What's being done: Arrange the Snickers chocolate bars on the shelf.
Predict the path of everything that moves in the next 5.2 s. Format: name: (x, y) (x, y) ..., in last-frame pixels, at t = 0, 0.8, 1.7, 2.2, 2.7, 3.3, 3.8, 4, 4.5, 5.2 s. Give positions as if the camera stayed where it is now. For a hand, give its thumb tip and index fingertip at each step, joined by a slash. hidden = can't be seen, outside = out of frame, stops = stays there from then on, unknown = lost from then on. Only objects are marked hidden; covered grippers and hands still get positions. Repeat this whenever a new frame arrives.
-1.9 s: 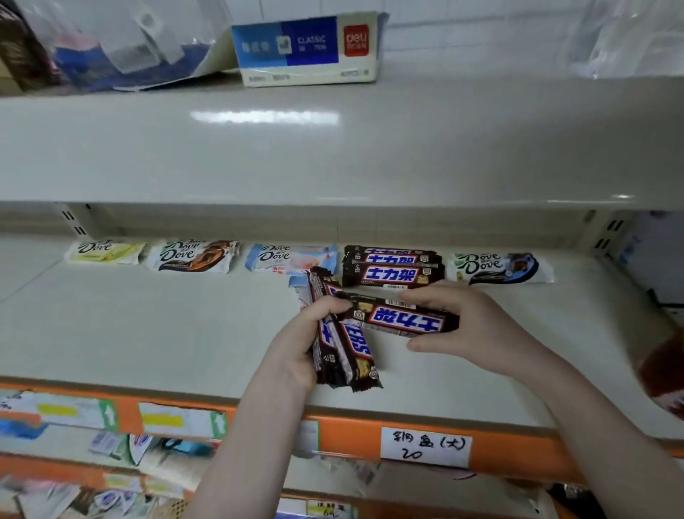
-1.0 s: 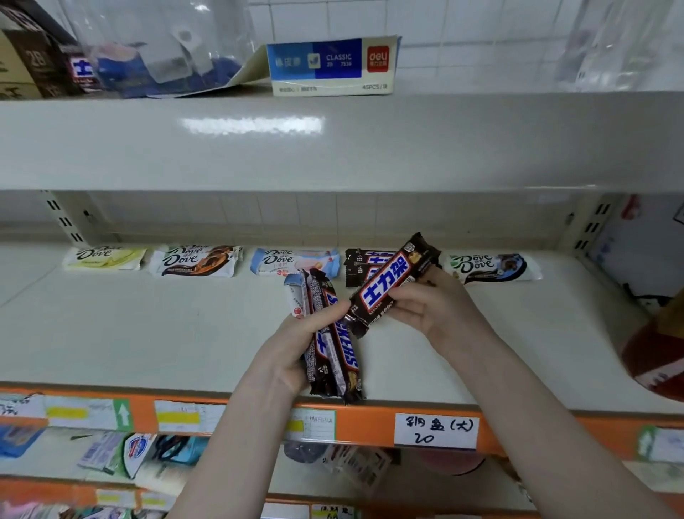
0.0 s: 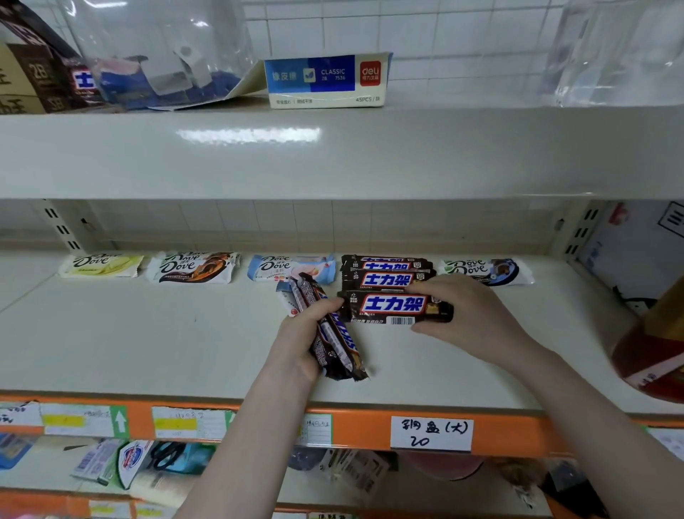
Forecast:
Snickers bar: (395, 307) (388, 289) stops
Snickers bar: (337, 329) (336, 326) (349, 307) (363, 306) (365, 309) (399, 306) (394, 299) (393, 299) (389, 295) (389, 295)
Snickers bar: (324, 340) (321, 339) (331, 316) (334, 323) (338, 327) (330, 336) (330, 333) (332, 331) (350, 315) (360, 323)
light blue strawberry Dove bar: (290, 295) (287, 297) (322, 338) (325, 345) (323, 343) (321, 353) (318, 349) (316, 343) (333, 330) (329, 315)
left hand: (347, 305)/(344, 307) (329, 283)/(336, 299) (319, 275)/(344, 277) (333, 285)/(338, 283) (335, 295)/(336, 289) (337, 305)/(333, 305) (324, 290)/(326, 301) (310, 285)/(324, 296) (329, 273)/(355, 281) (371, 312)/(367, 298)
right hand: (409, 322)/(403, 284) (407, 300)/(403, 277) (369, 326)/(357, 307) (378, 328)/(376, 307) (383, 334)/(381, 302) (419, 316)/(412, 290) (414, 306)/(405, 283) (413, 302)/(407, 283) (373, 338)/(364, 309) (391, 276)/(388, 260)

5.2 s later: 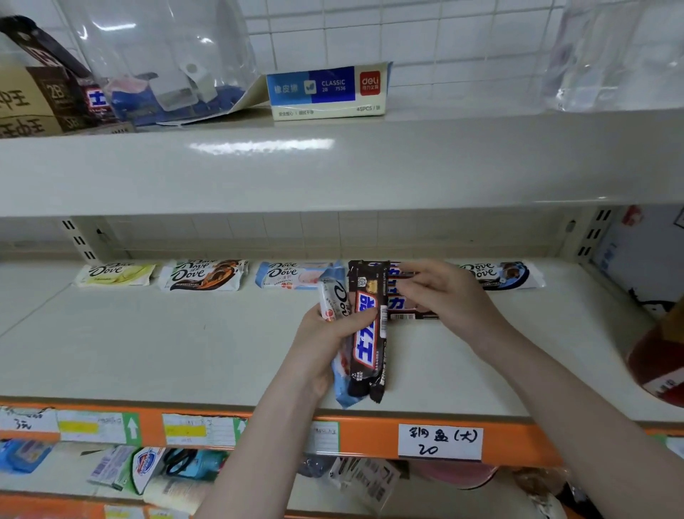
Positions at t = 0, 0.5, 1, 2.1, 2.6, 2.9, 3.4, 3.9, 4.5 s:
Snickers bar: (367, 330) (397, 316) (405, 321) (398, 317) (372, 313) stops
light blue strawberry Dove bar: (336, 321) (344, 350) (341, 333) (330, 341) (206, 320) (173, 325) (236, 300) (271, 282) (274, 280)
left hand: (377, 318)/(373, 304) (387, 340)/(387, 317) (375, 315)/(362, 299) (319, 283)/(331, 290) (228, 285)/(250, 282) (200, 317)/(194, 305) (244, 313)/(247, 288) (268, 294)/(275, 271) (269, 291)/(273, 268)
right hand: (397, 281)/(394, 266) (418, 277)/(425, 273) (435, 333)/(431, 308) (399, 319)/(393, 304) (281, 329)/(274, 312) (263, 320)/(258, 304) (310, 324)/(295, 297) (315, 290)/(306, 269) (318, 287)/(309, 270)

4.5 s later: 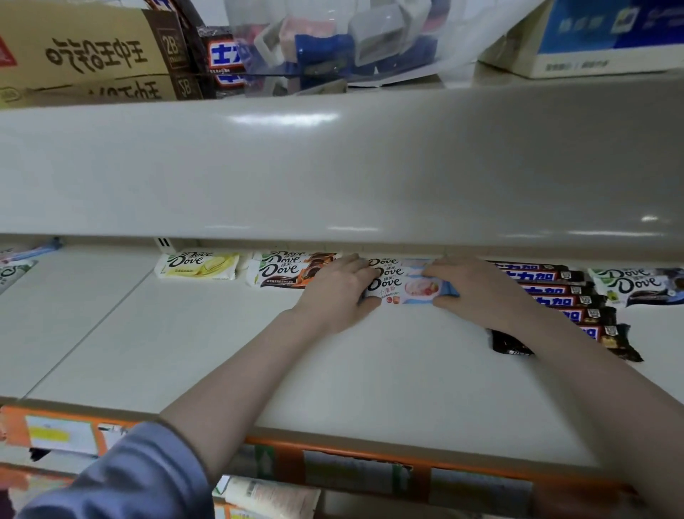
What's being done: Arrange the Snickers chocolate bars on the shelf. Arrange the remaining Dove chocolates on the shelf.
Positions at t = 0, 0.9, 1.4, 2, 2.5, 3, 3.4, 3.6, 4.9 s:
light blue strawberry Dove bar: hidden (27, 251) (27, 251) (27, 251) (16, 256) (48, 270) (51, 285) (48, 296) outside
left hand: (378, 294)/(376, 266) (14, 416)/outside outside outside outside outside outside outside outside
right hand: (435, 292)/(420, 270) (114, 394)/(140, 361) outside (21, 264)/(32, 256) (2, 250)/(20, 251) (14, 275)/(40, 271) (24, 283)/(33, 271) (23, 292)/(30, 281) outside

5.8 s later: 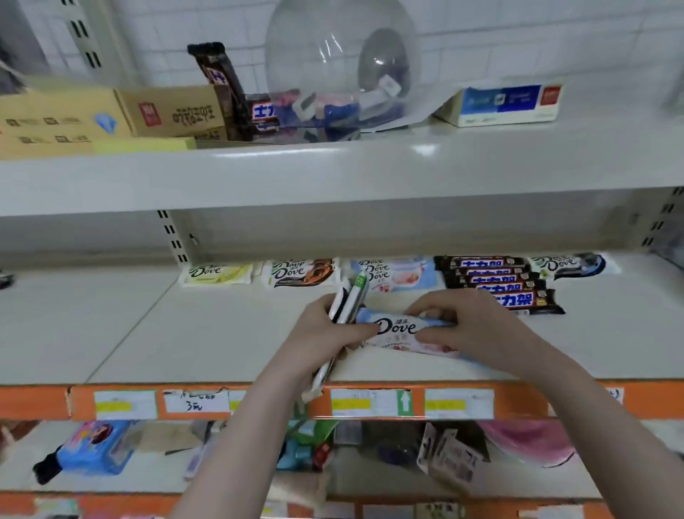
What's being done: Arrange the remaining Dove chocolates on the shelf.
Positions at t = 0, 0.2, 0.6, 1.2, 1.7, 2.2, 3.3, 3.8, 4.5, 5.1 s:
light blue strawberry Dove bar: (404, 331) (416, 325) (396, 311) (386, 285) (391, 287) (388, 286) (394, 287) stops
white Dove bar with blue swirl: (345, 321) (357, 316) (340, 307) (336, 304) (348, 291) (335, 299) (354, 306) (478, 308) (633, 277) (610, 268)
white Dove bar with blue swirl: (335, 317) (344, 313) (330, 306) (328, 311) (339, 299) (327, 310) (316, 344) (419, 344) (551, 330) (540, 322)
left hand: (378, 327)/(365, 312) (384, 320)/(372, 308) (364, 306)/(354, 303) (350, 290)/(348, 292) (362, 277)/(365, 275) (332, 266)/(342, 283) (329, 311)/(335, 305) (437, 308)/(442, 308) (552, 295)/(565, 297) (545, 292)/(553, 289)
right hand: (416, 336)/(406, 318) (418, 325)/(407, 307) (412, 331)/(396, 296) (402, 294)/(392, 274) (404, 291)/(393, 276) (398, 288)/(393, 271) (371, 319)/(365, 297) (495, 344)/(483, 306) (617, 280)/(597, 265) (603, 274)/(579, 259)

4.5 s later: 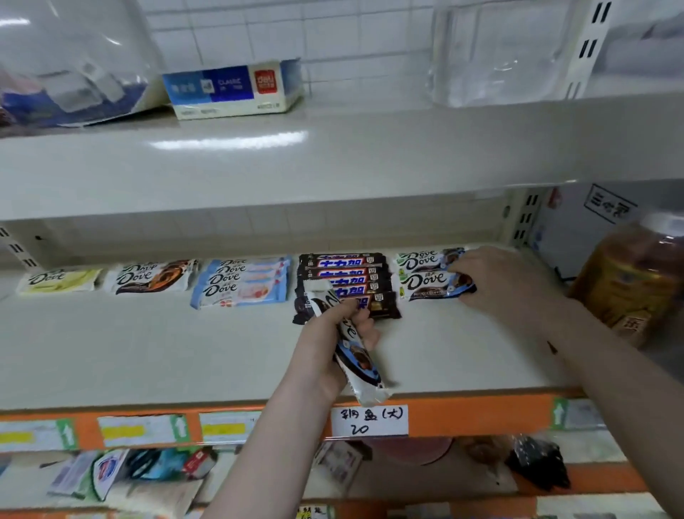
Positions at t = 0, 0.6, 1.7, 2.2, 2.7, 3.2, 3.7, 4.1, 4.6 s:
white Dove bar with blue swirl: (436, 284) (434, 272) (427, 272) (442, 265) stops
white Dove bar with blue swirl: (349, 342) (345, 330) (348, 329) (359, 296) (405, 295) (427, 307) (445, 283) (441, 279) (446, 279)
left hand: (361, 304)/(364, 306) (361, 299)/(362, 296) (366, 299)/(366, 295) (344, 254)/(370, 249) (389, 276)/(400, 268) (413, 309)/(411, 293) (394, 323)/(383, 296) (400, 326)/(385, 289) (387, 308)/(366, 272)
right hand: (454, 281)/(442, 264) (454, 273)/(437, 257) (430, 278)/(422, 260) (419, 292)/(405, 283) (445, 307)/(441, 284) (444, 320)/(426, 287) (462, 289)/(463, 271) (462, 286)/(461, 275) (451, 287)/(444, 264)

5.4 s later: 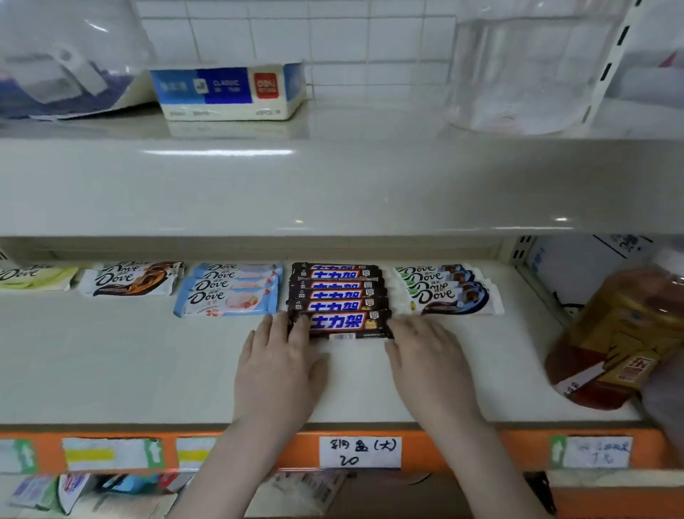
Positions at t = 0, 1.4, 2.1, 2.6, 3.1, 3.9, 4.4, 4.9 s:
left hand: (328, 347)/(305, 302) outside outside outside outside outside outside outside
right hand: (387, 336)/(382, 318) outside outside outside outside outside outside outside

